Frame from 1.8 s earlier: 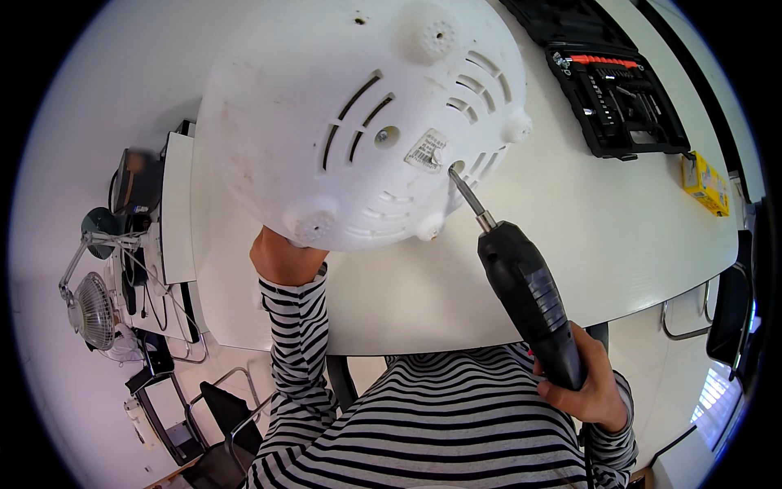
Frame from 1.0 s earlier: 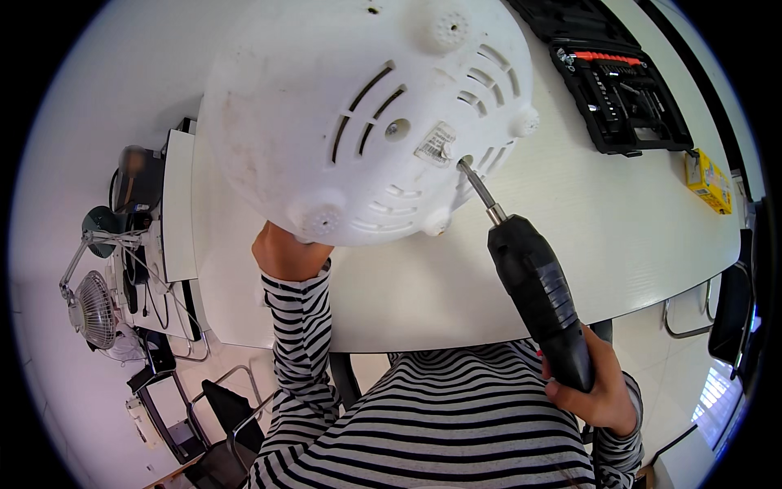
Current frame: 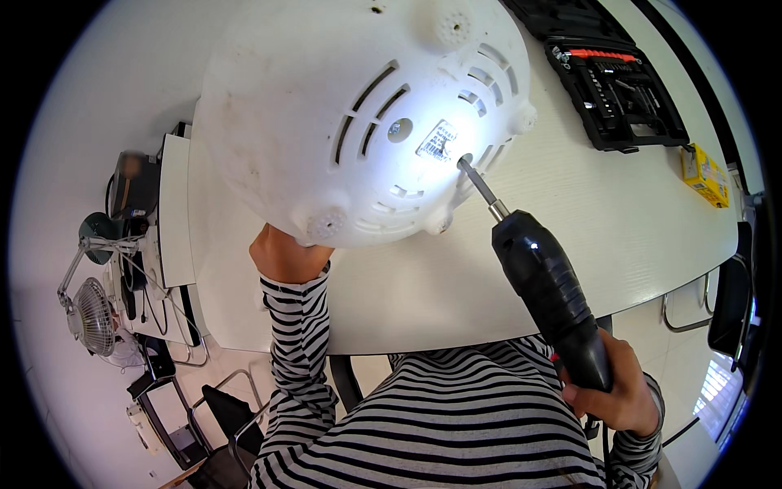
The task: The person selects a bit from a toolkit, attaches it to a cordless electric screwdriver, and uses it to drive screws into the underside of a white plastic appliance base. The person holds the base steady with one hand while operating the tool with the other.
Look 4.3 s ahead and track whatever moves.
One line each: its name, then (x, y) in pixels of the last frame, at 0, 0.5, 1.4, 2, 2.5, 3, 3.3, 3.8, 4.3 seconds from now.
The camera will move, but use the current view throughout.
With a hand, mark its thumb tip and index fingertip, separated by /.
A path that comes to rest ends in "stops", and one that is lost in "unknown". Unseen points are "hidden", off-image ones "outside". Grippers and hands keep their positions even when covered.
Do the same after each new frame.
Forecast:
black cordless electric screwdriver: (546, 284) (552, 277) (556, 276) (556, 276) (553, 274) stops
right hand: (565, 395)/(566, 350) (579, 393)/(578, 350) (583, 390)/(581, 346) (582, 387)/(584, 347) stops

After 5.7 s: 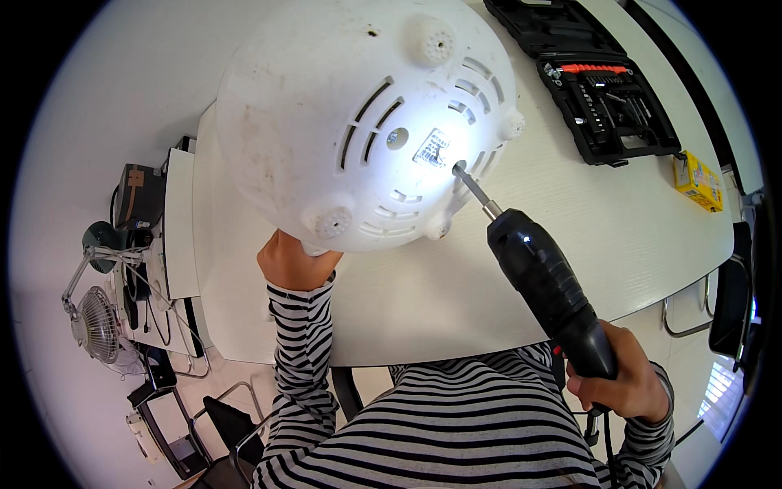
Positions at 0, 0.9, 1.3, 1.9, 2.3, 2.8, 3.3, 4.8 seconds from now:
black cordless electric screwdriver: (545, 279) (544, 276) (545, 276) (547, 276) (545, 275) (545, 276) (532, 287) (524, 297)
right hand: (572, 388)/(572, 346) (574, 386)/(571, 345) (574, 386)/(570, 345) (574, 386)/(570, 344) (574, 386)/(572, 340) (571, 386)/(569, 345) (563, 383)/(568, 347) (551, 389)/(557, 354)

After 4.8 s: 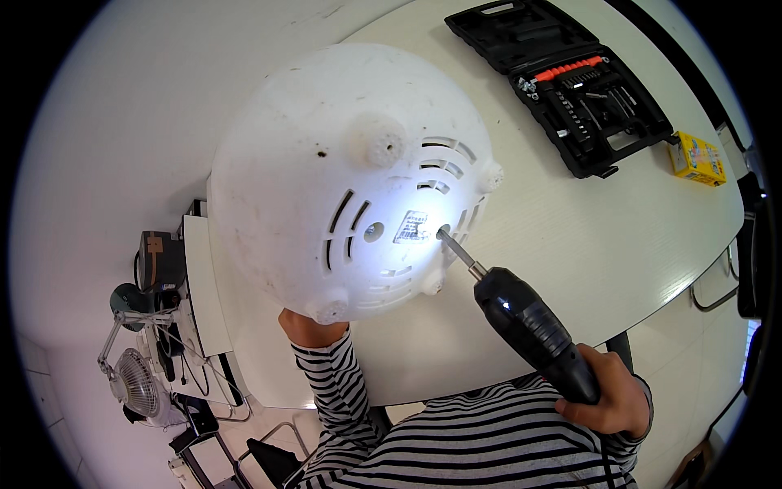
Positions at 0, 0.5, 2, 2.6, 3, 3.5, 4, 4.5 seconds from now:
black cordless electric screwdriver: (529, 325) (527, 325) (527, 325) (527, 324) (547, 315) (549, 313) stops
right hand: (562, 410)/(568, 374) (559, 410)/(567, 376) (559, 410)/(566, 375) (560, 409)/(567, 374) (587, 404)/(591, 364) (592, 401)/(597, 359) stops

